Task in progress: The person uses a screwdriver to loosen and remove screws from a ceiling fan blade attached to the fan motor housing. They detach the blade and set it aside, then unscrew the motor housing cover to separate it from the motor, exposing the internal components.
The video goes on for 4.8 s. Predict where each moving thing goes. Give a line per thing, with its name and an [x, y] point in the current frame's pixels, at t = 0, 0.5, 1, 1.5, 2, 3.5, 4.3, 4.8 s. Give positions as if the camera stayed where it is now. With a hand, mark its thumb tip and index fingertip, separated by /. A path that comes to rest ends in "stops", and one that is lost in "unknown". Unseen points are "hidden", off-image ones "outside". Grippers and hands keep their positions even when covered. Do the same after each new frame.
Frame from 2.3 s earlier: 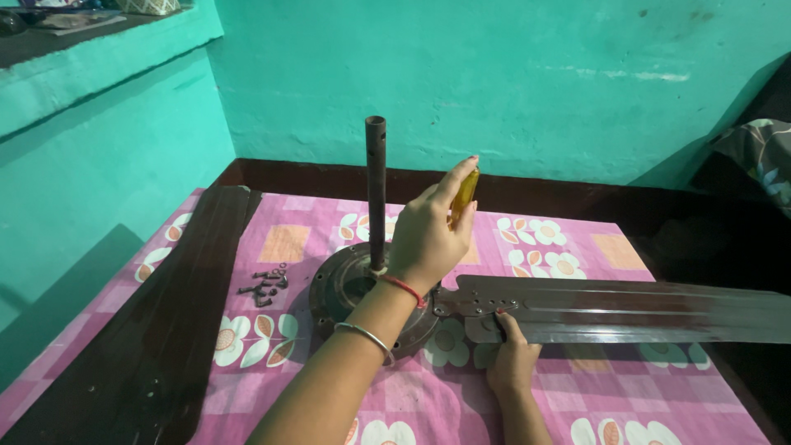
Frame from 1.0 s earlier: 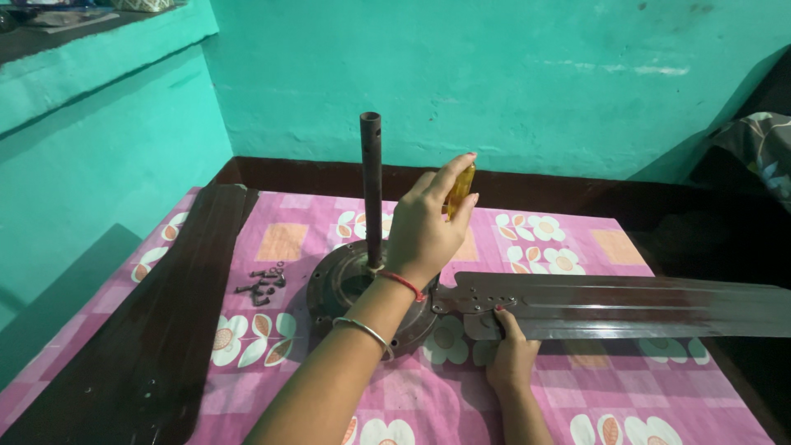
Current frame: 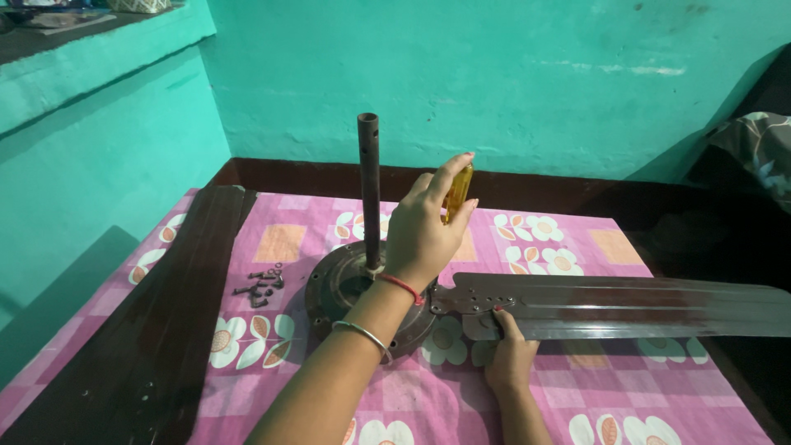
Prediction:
yellow-handled screwdriver: [452, 210] [454, 212] [453, 210] [450, 210] [451, 208] [457, 205] [468, 206] [461, 205]
left hand: [475, 202]/[468, 151] [475, 195]/[476, 143] [474, 200]/[473, 152] [476, 203]/[469, 154] [472, 187]/[471, 141] [479, 193]/[481, 153] [492, 197]/[499, 155] [487, 199]/[483, 154]

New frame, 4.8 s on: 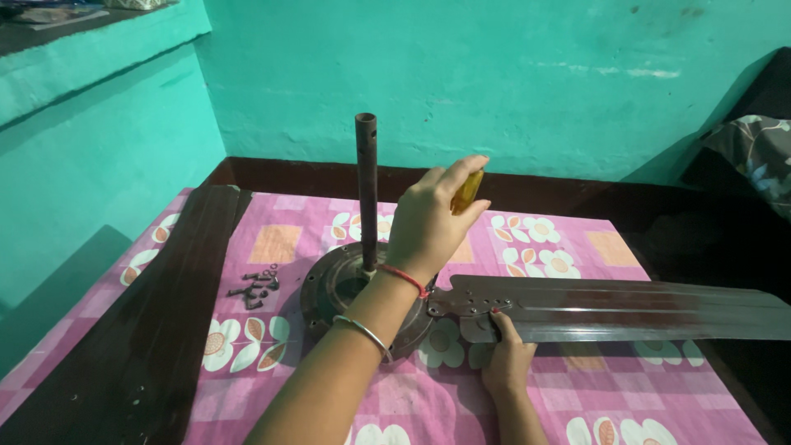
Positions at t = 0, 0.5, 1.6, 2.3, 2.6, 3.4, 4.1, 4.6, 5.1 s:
yellow-handled screwdriver: [460, 206] [458, 212] [441, 266] [450, 280] [443, 284] [213, 343] [219, 353] [221, 350] [274, 370]
dark brown fan blade: [617, 309] [617, 309] [620, 310] [597, 316] [589, 316] [566, 319] stops
left hand: [486, 200]/[482, 155] [481, 201]/[481, 153] [447, 276]/[441, 271] [432, 290]/[437, 284] [425, 297]/[430, 288] [240, 282]/[239, 282] [222, 299]/[226, 301] [228, 281]/[233, 299] [289, 300]/[282, 297]
right hand: [496, 331]/[494, 311] [494, 330]/[492, 313] [494, 323]/[501, 313] [498, 313]/[499, 310] [491, 319]/[508, 326] [257, 328]/[240, 303] [265, 303]/[266, 296] [261, 300]/[264, 292] [333, 323]/[323, 303]

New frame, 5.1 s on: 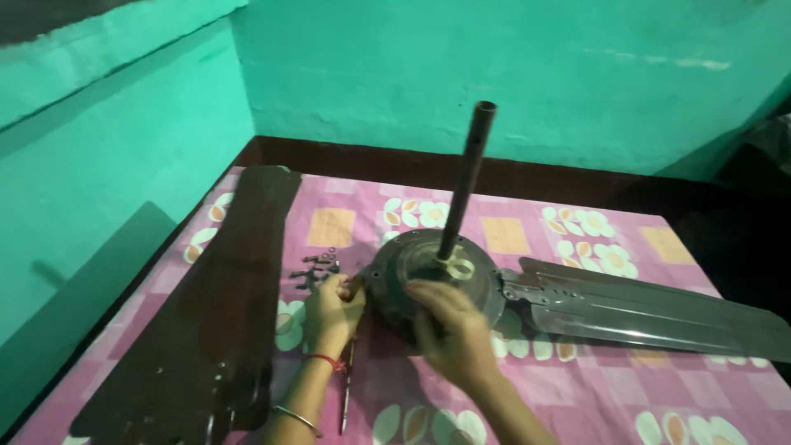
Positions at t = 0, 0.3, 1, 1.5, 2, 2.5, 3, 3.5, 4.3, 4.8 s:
dark brown fan blade: [649, 311] [649, 311] [670, 319] [644, 301] [583, 276] [563, 243] [356, 167] [211, 246] [235, 298] [231, 302]
left hand: [363, 286]/[354, 282] [376, 274]/[372, 265] [592, 256]/[578, 251] [588, 273]/[579, 274] [554, 270]/[533, 275] [520, 237]/[488, 243] [269, 172]/[252, 201] [140, 244]/[135, 269] [189, 300]/[184, 309] [185, 303]/[184, 308]
right hand: [423, 311]/[414, 291] [612, 317]/[687, 327] [627, 327]/[670, 326] [623, 326]/[637, 317] [588, 304]/[587, 300] [568, 283]/[566, 266] [357, 214]/[361, 202] [214, 271]/[228, 238] [242, 314]/[263, 287] [253, 312]/[268, 288]

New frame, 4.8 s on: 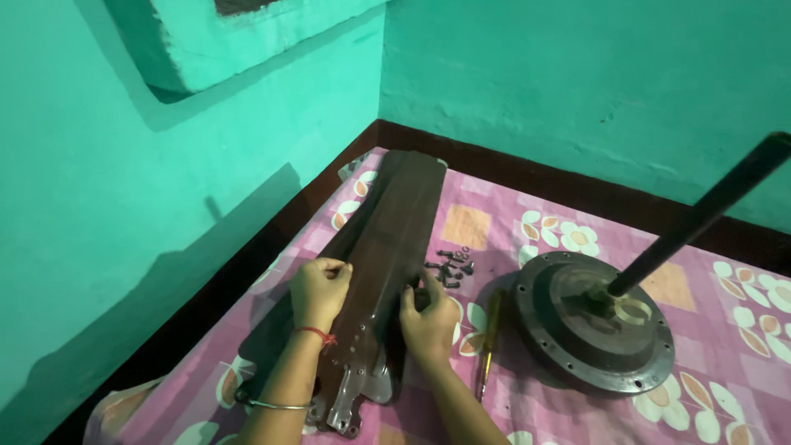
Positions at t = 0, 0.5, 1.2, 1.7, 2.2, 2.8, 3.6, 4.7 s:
yellow-handled screwdriver: [488, 346] [488, 346] [487, 373] [515, 327] [570, 331] [651, 352] [683, 325] [661, 358]
round fan motor housing with downrod: [593, 319] [593, 319] [619, 322] [621, 319] [651, 328] [651, 328] [609, 316] [654, 322]
left hand: [349, 264]/[345, 268] [428, 265]/[419, 262] [516, 315]/[509, 294] [527, 287]/[523, 274] [599, 325]/[589, 292] [611, 302]/[607, 290] [536, 291]/[528, 278] [649, 287]/[641, 277]
right hand: [408, 290]/[424, 270] [425, 315]/[431, 284] [680, 361]/[701, 336] [681, 339]/[684, 308] [698, 336]/[705, 317] [699, 397]/[716, 365] [682, 334]/[660, 345] [686, 402]/[688, 376]

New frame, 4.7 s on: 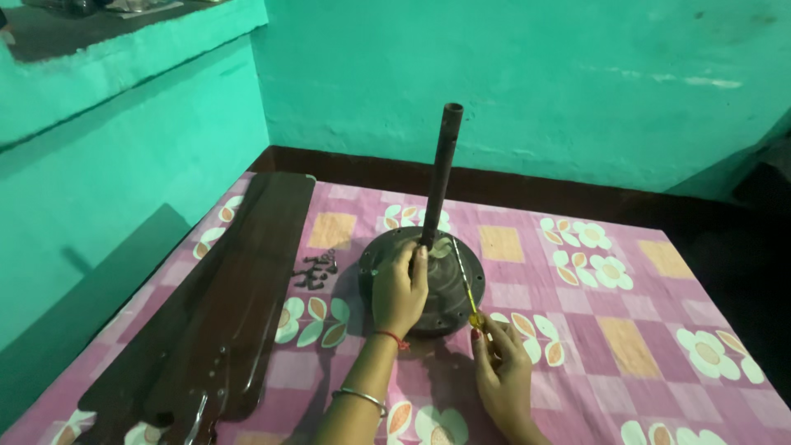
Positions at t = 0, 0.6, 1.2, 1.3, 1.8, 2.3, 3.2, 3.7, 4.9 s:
yellow-handled screwdriver: [472, 307] [458, 324] [459, 323] stops
right hand: [475, 335]/[477, 314] [472, 356]/[472, 334] [471, 351]/[472, 330] [471, 352]/[472, 330] [475, 348]/[477, 328] [472, 350]/[479, 330] [477, 349]/[464, 337] [469, 352]/[468, 330] [476, 355]/[477, 332]

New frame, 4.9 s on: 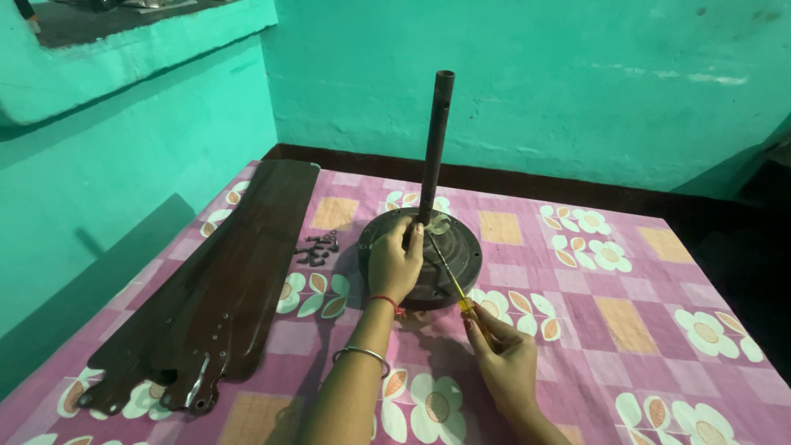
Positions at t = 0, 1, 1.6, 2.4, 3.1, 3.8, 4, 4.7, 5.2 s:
right hand: [472, 327]/[473, 306] [467, 326]/[469, 308] [469, 323]/[464, 314] [469, 329]/[472, 310] [472, 324]/[463, 323] [471, 330]/[476, 312] [475, 325]/[470, 319] [471, 328]/[476, 311] [471, 330]/[476, 311]

